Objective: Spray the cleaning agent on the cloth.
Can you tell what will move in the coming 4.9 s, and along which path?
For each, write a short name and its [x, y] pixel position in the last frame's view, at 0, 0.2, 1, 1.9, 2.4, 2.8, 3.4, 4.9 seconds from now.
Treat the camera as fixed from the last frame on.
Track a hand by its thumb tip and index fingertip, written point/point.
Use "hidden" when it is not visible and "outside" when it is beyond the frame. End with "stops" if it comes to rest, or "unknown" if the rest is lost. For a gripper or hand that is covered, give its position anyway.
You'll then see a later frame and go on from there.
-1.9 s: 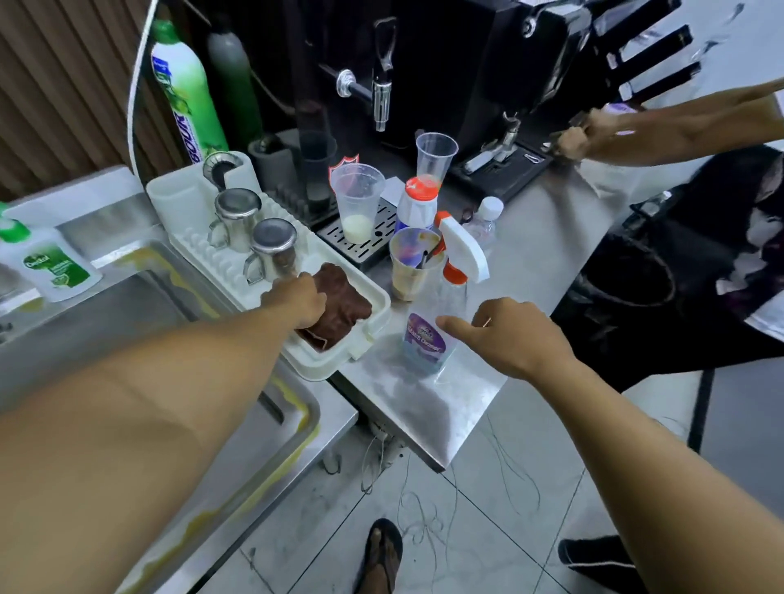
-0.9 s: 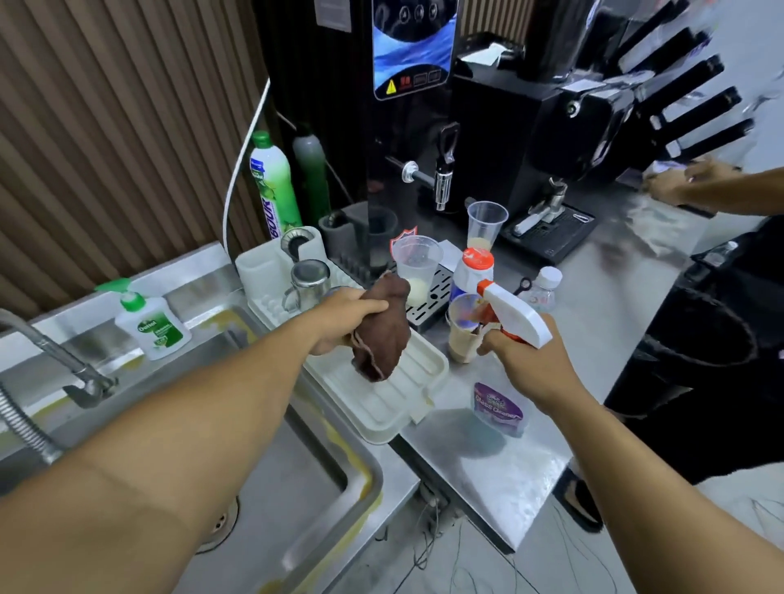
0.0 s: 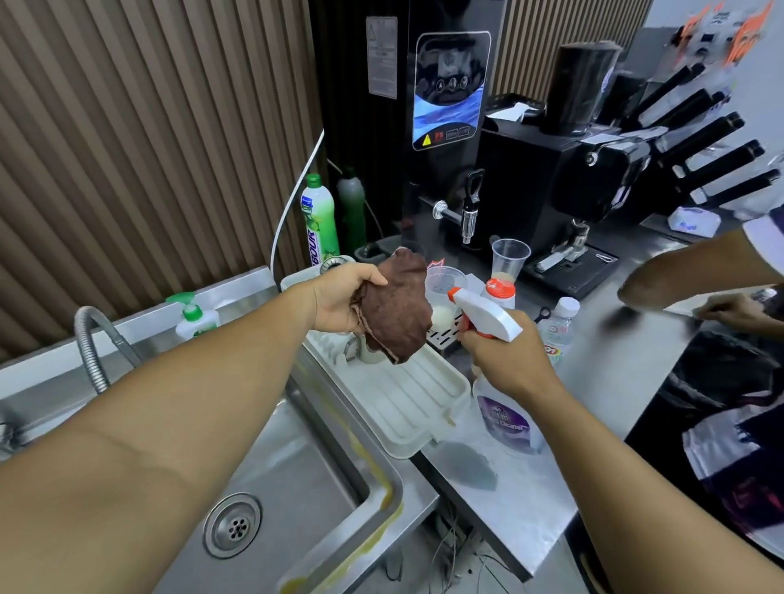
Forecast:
brown cloth: [396, 306] [398, 306] [395, 281] [405, 270] [410, 278] [410, 288] [424, 277] [421, 276]
spray bottle with white and orange trigger: [502, 380] [506, 379] [513, 382] [527, 387] [514, 391] [513, 367] [533, 393] [523, 379]
left hand: [384, 287]/[400, 294] [382, 287]/[401, 295] [377, 258]/[402, 268] [386, 245]/[408, 256] [393, 254]/[412, 266] [395, 265]/[414, 274] [405, 256]/[427, 262] [403, 255]/[425, 265]
right hand: [468, 336]/[469, 338] [474, 333]/[474, 337] [472, 333]/[473, 338] [486, 339]/[483, 340] [468, 350]/[465, 351] [482, 319]/[482, 322] [495, 347]/[497, 353] [493, 337]/[492, 341]

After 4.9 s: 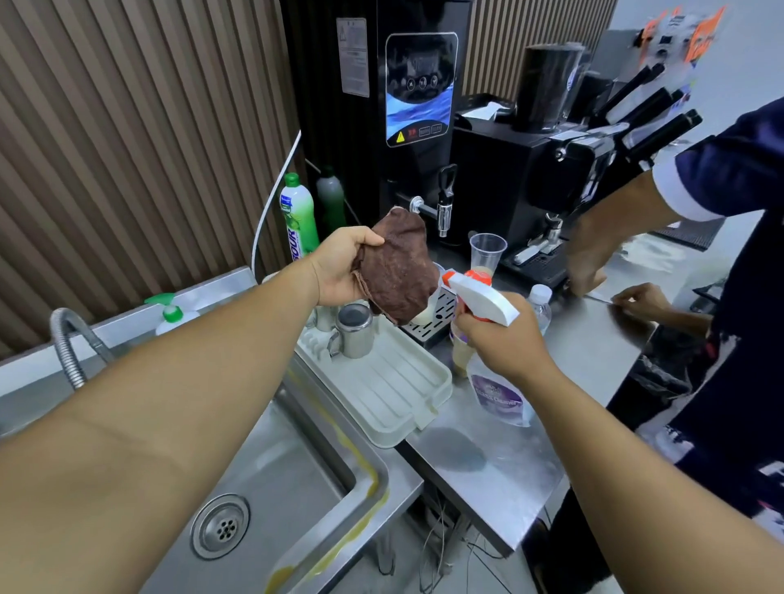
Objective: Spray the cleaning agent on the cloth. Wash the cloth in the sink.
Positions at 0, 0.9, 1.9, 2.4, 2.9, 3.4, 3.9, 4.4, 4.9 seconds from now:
brown cloth: [397, 266] [395, 333] [311, 395] [98, 495] outside [35, 472] [49, 460] [39, 438] outside
spray bottle with white and orange trigger: [495, 359] [505, 387] [500, 387] [500, 387] [500, 387] hidden hidden hidden hidden
flexible metal faucet: [59, 321] [59, 321] [59, 321] [59, 321] [59, 321] [83, 301] [140, 268] [150, 286] [150, 286]
left hand: [379, 246]/[400, 255] [378, 314]/[396, 319] [295, 364]/[313, 369] [80, 498]/[89, 450] outside outside/[18, 449] [9, 457]/[7, 452] outside/[5, 431] outside
right hand: [466, 320]/[465, 324] [496, 342]/[508, 339] [400, 375]/[394, 388] [127, 413]/[112, 418] outside [154, 337]/[162, 375] [200, 272]/[213, 307] [155, 329]/[174, 337] [115, 390]/[126, 385]

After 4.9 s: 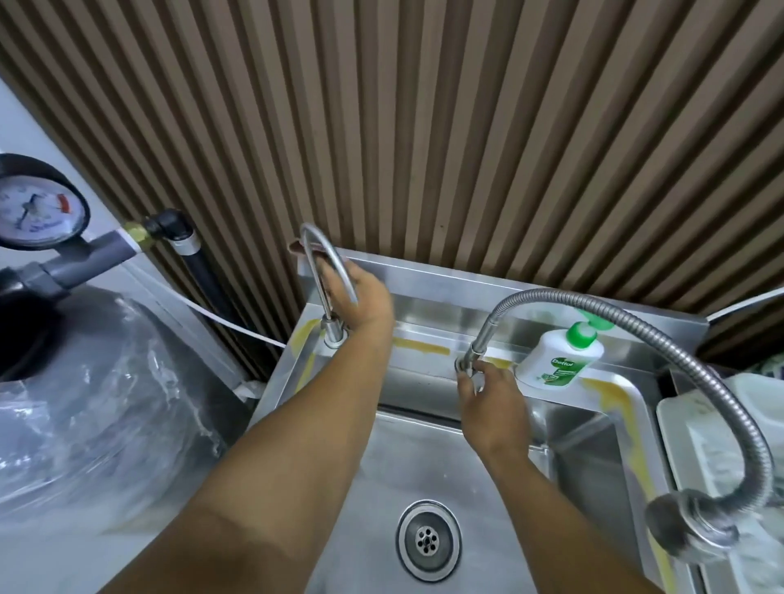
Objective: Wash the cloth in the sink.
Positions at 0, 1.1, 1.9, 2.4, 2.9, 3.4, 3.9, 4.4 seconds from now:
brown cloth: [321, 260] [434, 299] [383, 332] [382, 342] [416, 353] [424, 349] [419, 346] [375, 344]
left hand: [343, 261]/[320, 261] [419, 337]/[435, 290] [379, 353]/[388, 318] [385, 373]/[387, 335] [417, 389]/[430, 351] [450, 383]/[455, 348] [437, 381]/[440, 330] [379, 369]/[380, 323]

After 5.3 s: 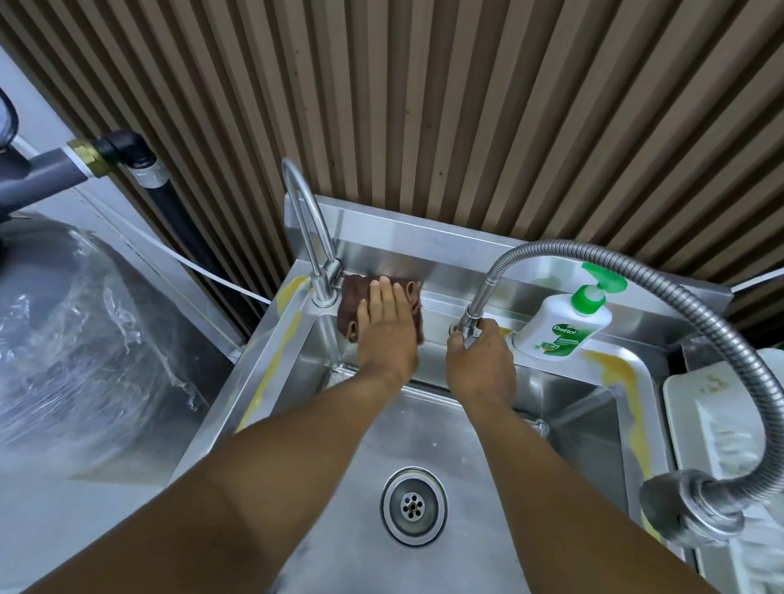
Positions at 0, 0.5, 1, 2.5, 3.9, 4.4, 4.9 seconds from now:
brown cloth: [380, 306] [363, 306] [389, 329] [371, 359] [401, 312] [382, 307] [380, 309]
left hand: [399, 337]/[388, 279] [353, 328]/[380, 285] [395, 356]/[393, 312] [357, 346]/[361, 327] [423, 338]/[425, 322] [428, 314]/[403, 292] [405, 306]/[378, 277]

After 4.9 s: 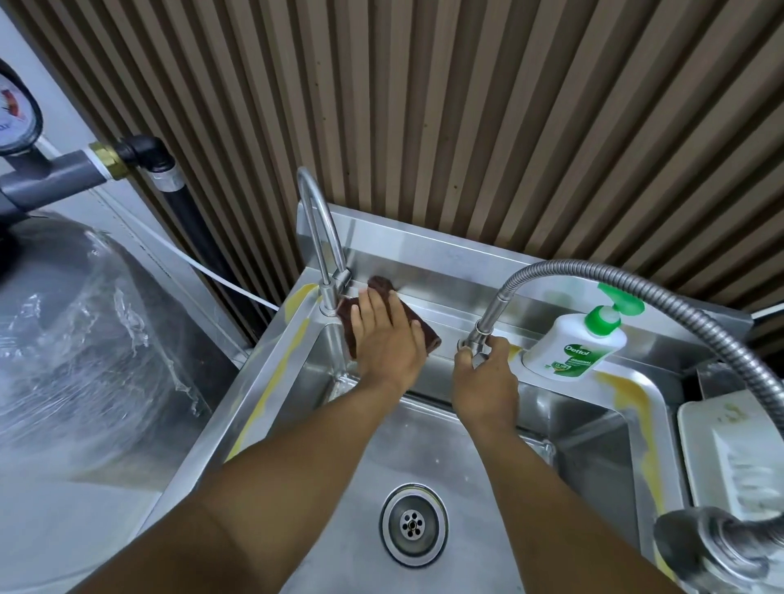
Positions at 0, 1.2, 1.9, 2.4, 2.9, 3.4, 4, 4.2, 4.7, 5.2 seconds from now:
brown cloth: [387, 321] [369, 321] [259, 304] [311, 311] [316, 305] [293, 325] [284, 347] [257, 389] [277, 357] [292, 333]
left hand: [413, 319]/[386, 289] [365, 338]/[401, 301] [253, 292]/[259, 277] [313, 338]/[315, 306] [349, 343]/[318, 280] [342, 350]/[315, 308] [329, 389]/[298, 331] [311, 432]/[279, 371] [323, 411]/[298, 338] [341, 391]/[310, 315]
right hand: [471, 347]/[480, 346] [469, 345]/[480, 344] [373, 348]/[399, 345] [340, 370]/[365, 310] [351, 378]/[363, 312] [351, 373]/[362, 312] [343, 386]/[361, 313] [349, 385]/[362, 315] [367, 382]/[363, 315] [374, 381]/[363, 314]

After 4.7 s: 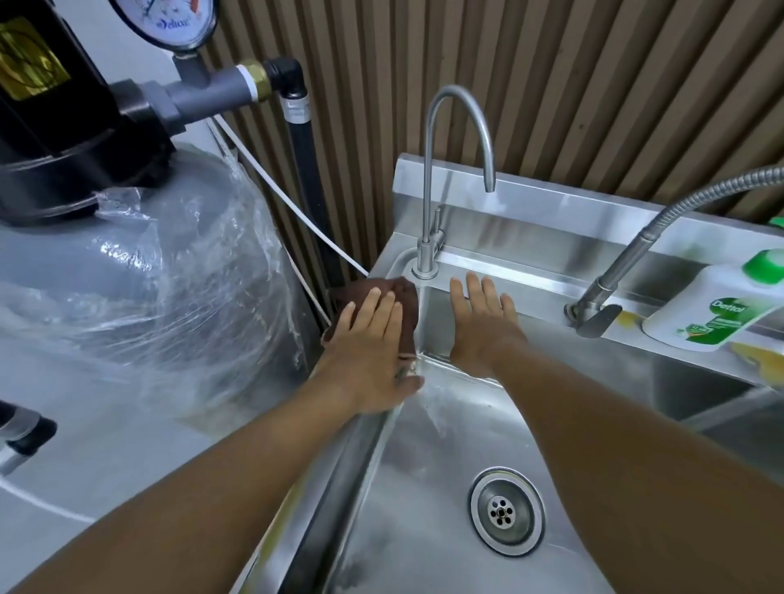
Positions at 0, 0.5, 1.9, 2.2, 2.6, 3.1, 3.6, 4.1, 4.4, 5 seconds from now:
brown cloth: [377, 312] [390, 290] [364, 346] [381, 306] [372, 331] [389, 285] [368, 341] [387, 313] [377, 321] [403, 321]
left hand: [425, 368]/[396, 294] [442, 351]/[405, 274] [394, 383]/[377, 344] [413, 331]/[397, 289] [408, 360]/[389, 321] [417, 314]/[402, 271] [407, 372]/[383, 331] [419, 349]/[414, 302] [408, 384]/[407, 338] [391, 373]/[420, 339]
right hand: [462, 347]/[458, 278] [470, 347]/[459, 276] [477, 352]/[457, 280] [475, 352]/[457, 281] [477, 352]/[457, 280] [473, 350]/[457, 279] [477, 348]/[458, 279] [472, 348]/[456, 279] [484, 344]/[458, 278] [488, 345]/[474, 276]

